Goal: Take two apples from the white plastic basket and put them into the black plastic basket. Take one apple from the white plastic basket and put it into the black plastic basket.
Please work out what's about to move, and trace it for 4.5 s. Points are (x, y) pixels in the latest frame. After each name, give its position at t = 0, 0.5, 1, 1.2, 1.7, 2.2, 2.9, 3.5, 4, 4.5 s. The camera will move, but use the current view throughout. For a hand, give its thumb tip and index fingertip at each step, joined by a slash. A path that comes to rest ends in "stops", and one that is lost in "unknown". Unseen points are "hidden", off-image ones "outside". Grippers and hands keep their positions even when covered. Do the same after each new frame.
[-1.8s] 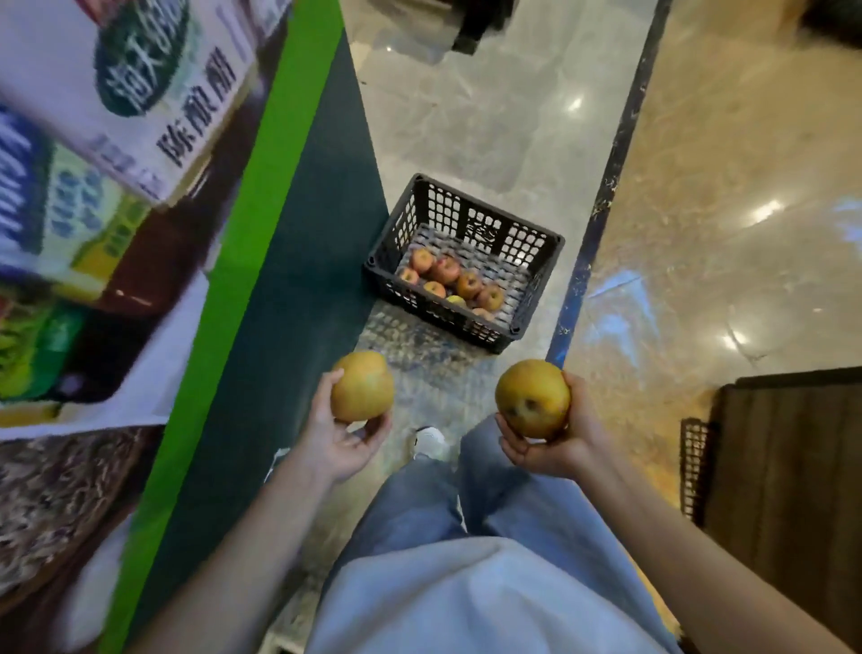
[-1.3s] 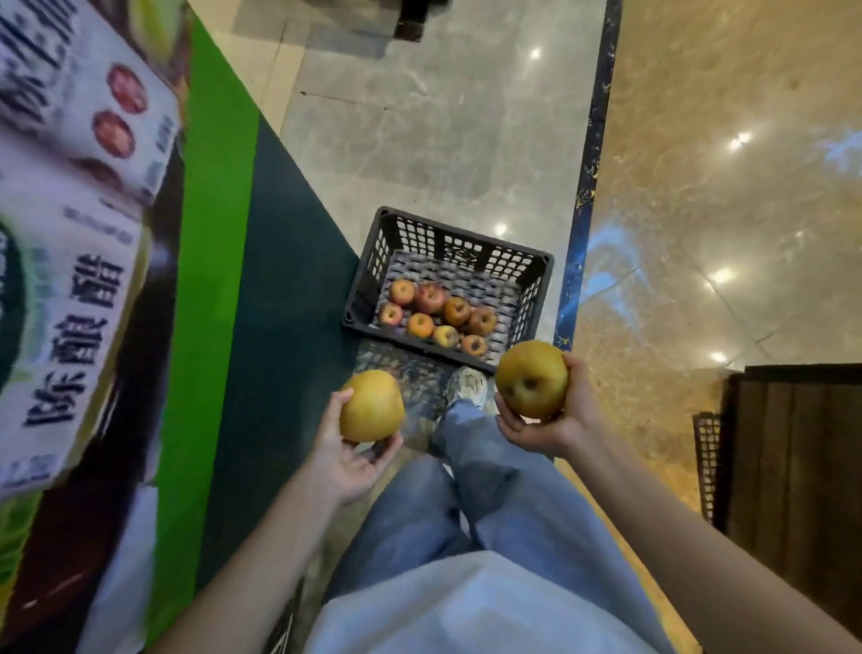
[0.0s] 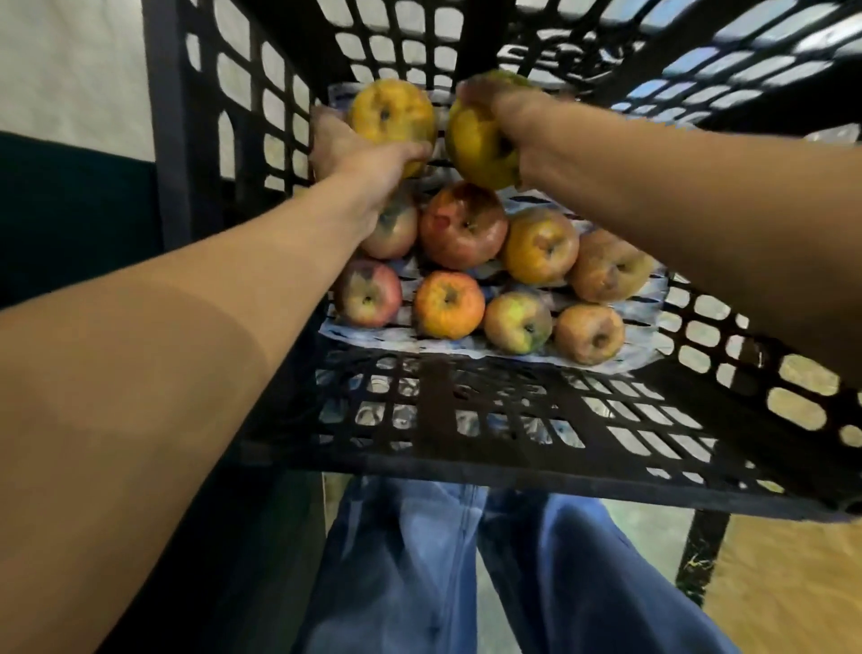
left hand: (431, 134)/(342, 118) (409, 146)/(344, 117) (418, 167)/(342, 112) (429, 179)/(352, 113) unknown

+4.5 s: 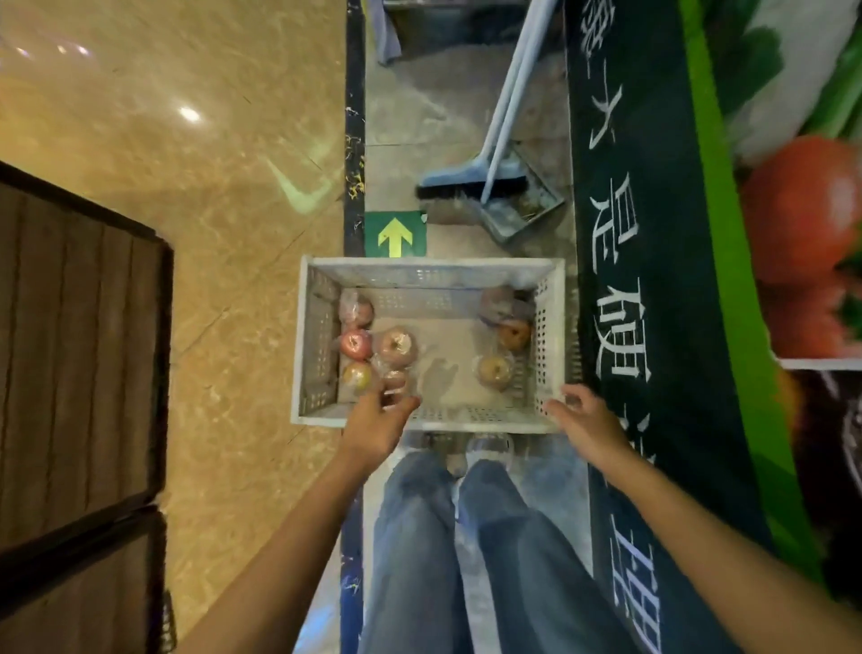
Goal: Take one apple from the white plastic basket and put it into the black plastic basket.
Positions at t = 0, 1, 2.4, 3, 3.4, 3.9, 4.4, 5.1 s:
plastic-wrapped red-yellow apple: (498, 303) (499, 300) (388, 355) (395, 358) (388, 369) (365, 361) (358, 368) (378, 346)
plastic-wrapped pale apple: (496, 368) (488, 366) (473, 368) (475, 358) (481, 372) (480, 396) (452, 370) (457, 371)
left hand: (416, 397)/(410, 385) (504, 305)/(494, 304) (394, 355)/(390, 353) (393, 372)/(383, 344) (386, 378)/(389, 359) (370, 365)/(349, 370) (362, 369)/(344, 375) (375, 336)/(384, 342)
right hand: (544, 401)/(551, 392) (481, 370)/(501, 354) (484, 344)/(468, 360) (489, 334)/(469, 352) (509, 364)/(466, 366) (496, 372)/(462, 382) (425, 399)/(463, 336) (442, 392)/(460, 349)

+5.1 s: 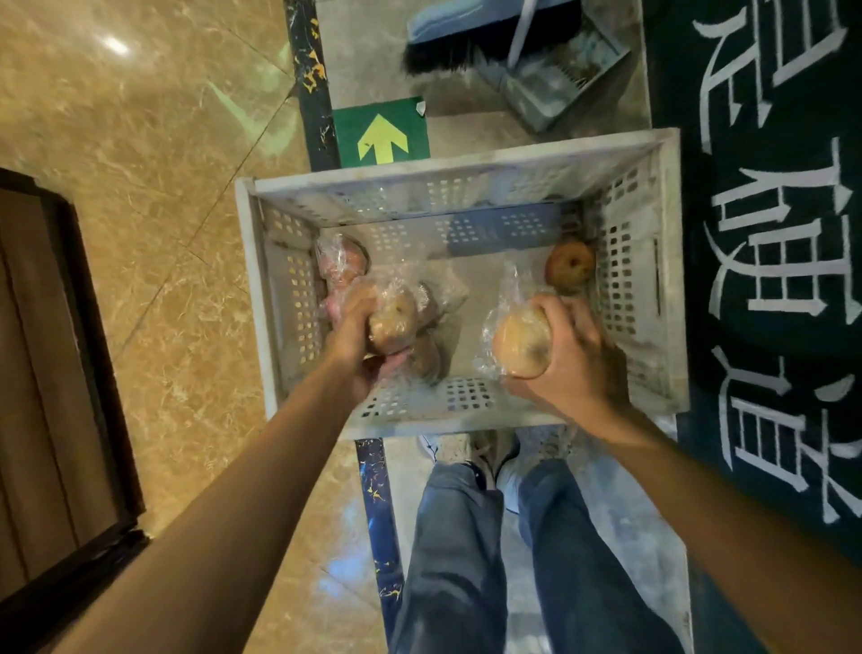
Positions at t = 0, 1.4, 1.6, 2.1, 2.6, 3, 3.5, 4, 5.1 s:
red-orange apple with sticker: (570, 266) (570, 266) (570, 266) (570, 266) (563, 268) (574, 273) (618, 283) (640, 302) (609, 377)
plastic-wrapped red-yellow apple: (385, 316) (410, 244) stops
plastic-wrapped pale apple: (523, 341) (457, 353) stops
left hand: (378, 299)/(393, 306) (407, 240)/(385, 241) (445, 251)/(439, 228) (535, 182)/(516, 134) (544, 175)/(513, 154) (543, 183)/(511, 155) (525, 260)/(490, 204) (490, 380)/(445, 337) (445, 421)/(408, 369)
right hand: (503, 380)/(526, 304) (446, 372)/(446, 324) (461, 344)/(476, 304) (547, 285)/(572, 247) (553, 278)/(571, 248) (548, 283)/(589, 252) (577, 308)/(631, 246) (590, 352)/(664, 250) (709, 333)/(520, 401)

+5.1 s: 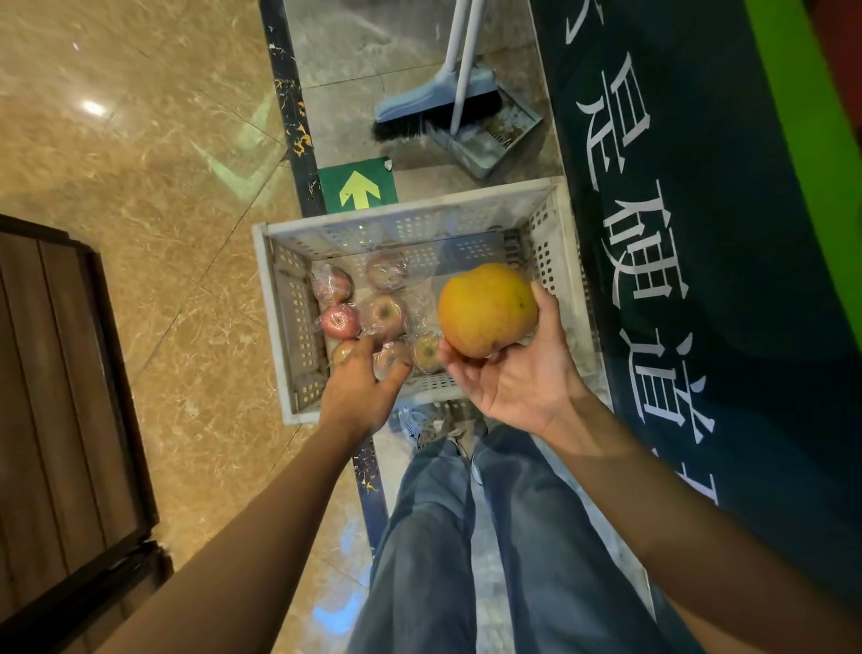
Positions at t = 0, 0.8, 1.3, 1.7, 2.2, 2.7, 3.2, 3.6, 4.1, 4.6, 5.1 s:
red-orange apple with sticker: (488, 310) (461, 327) (476, 326) (528, 360) (733, 399) outside outside outside outside outside outside
left hand: (410, 357)/(387, 337) (393, 371)/(371, 353) (378, 356)/(355, 334) (362, 347)/(310, 314) (553, 418)/(455, 331) (600, 487)/(581, 383) outside outside outside outside outside
right hand: (523, 280)/(447, 329) (429, 360)/(481, 276) (443, 372)/(495, 275) (504, 429)/(541, 288) (692, 499)/(761, 316) outside outside outside outside outside outside

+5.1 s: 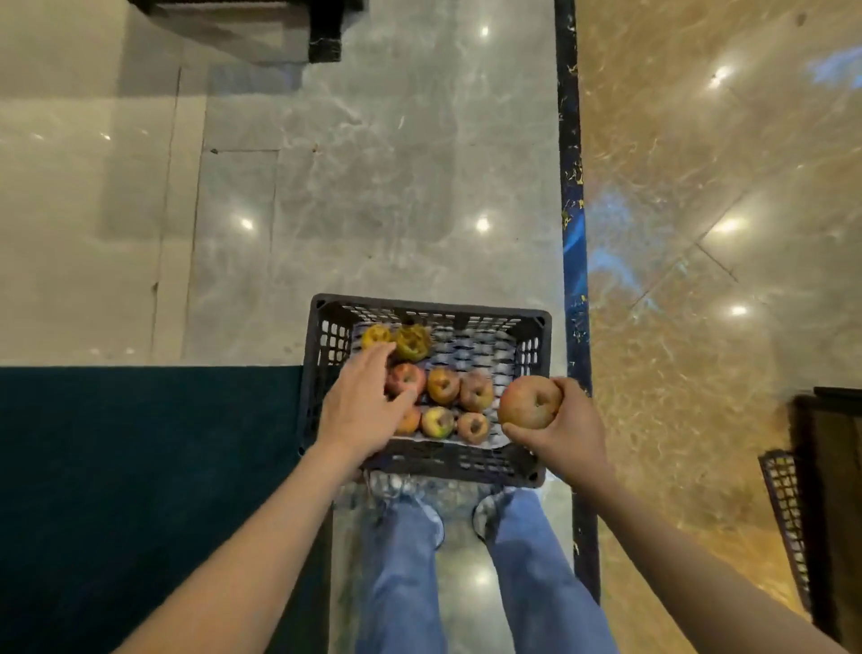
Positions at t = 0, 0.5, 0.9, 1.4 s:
red-orange apple with sticker: (531, 405) (457, 347) (447, 346) (446, 348)
left hand: (416, 377)/(396, 334) (405, 331)/(401, 292) stops
right hand: (501, 427)/(541, 382) (442, 363)/(465, 337) (438, 357)/(464, 331) (434, 360)/(464, 335)

